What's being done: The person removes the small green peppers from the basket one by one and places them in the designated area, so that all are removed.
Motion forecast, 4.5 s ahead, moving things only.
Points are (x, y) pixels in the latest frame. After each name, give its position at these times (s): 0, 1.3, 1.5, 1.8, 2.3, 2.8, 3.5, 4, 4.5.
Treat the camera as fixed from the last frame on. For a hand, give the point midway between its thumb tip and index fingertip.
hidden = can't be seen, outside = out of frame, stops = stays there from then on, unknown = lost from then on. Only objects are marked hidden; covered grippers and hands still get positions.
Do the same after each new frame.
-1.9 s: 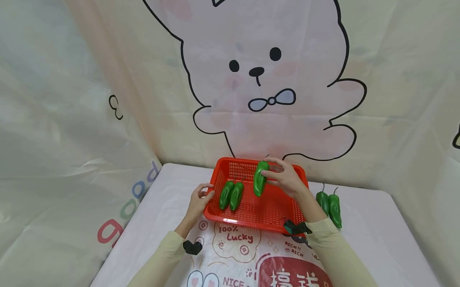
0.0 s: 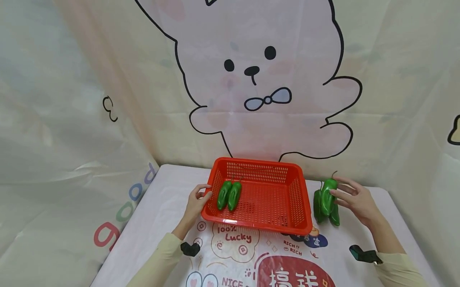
small green pepper: (328, 197) (346, 209) stops
right hand: (336, 186) (352, 200) (351, 200) (351, 200) (353, 202) (358, 196) (343, 184) (323, 182) (306, 173)

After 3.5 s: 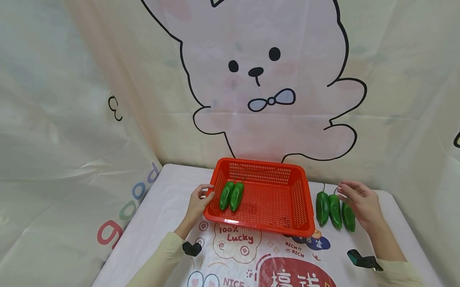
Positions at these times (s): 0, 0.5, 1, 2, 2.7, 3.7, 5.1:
right hand: (346, 186) (326, 184) (309, 175) (269, 171) (251, 173) (250, 179) (242, 186)

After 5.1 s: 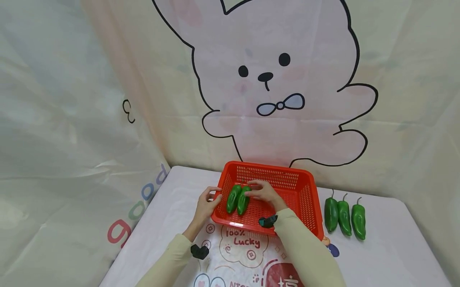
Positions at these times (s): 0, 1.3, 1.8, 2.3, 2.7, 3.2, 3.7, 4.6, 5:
small green pepper: (244, 200) (244, 202) (245, 192) (249, 184) (256, 183) (267, 184) (278, 189) (302, 193) (320, 199)
right hand: (250, 190) (247, 192) (250, 183) (254, 174) (261, 173) (272, 174) (283, 179) (310, 182) (329, 187)

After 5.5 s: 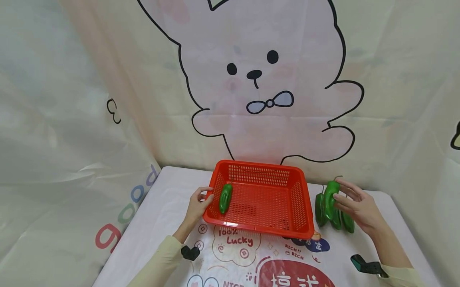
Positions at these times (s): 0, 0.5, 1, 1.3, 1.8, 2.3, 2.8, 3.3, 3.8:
small green pepper: (330, 200) (347, 206) (359, 211) (367, 214) (362, 215) stops
right hand: (340, 189) (356, 197) (366, 201) (374, 204) (369, 207) (368, 209) (370, 209) (371, 198) (359, 182)

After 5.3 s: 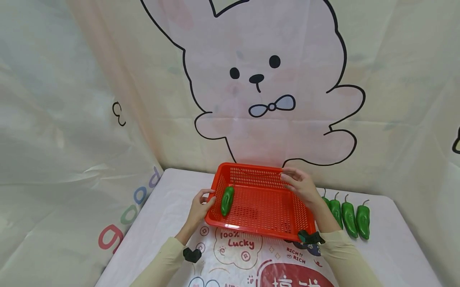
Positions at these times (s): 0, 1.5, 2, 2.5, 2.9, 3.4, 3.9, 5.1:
right hand: (286, 174) (254, 179) (245, 184) (240, 185) (237, 186) (236, 184) (230, 189) (231, 185)

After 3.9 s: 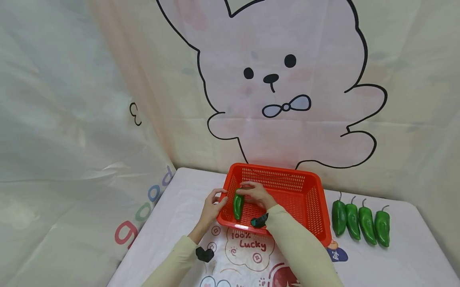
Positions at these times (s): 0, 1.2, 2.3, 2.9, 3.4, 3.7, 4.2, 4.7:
small green pepper: (239, 205) (238, 197) (248, 186) (258, 178) (265, 175) (274, 177) (294, 183) (321, 192)
right hand: (242, 189) (243, 185) (251, 174) (259, 168) (267, 165) (276, 168) (296, 174) (325, 181)

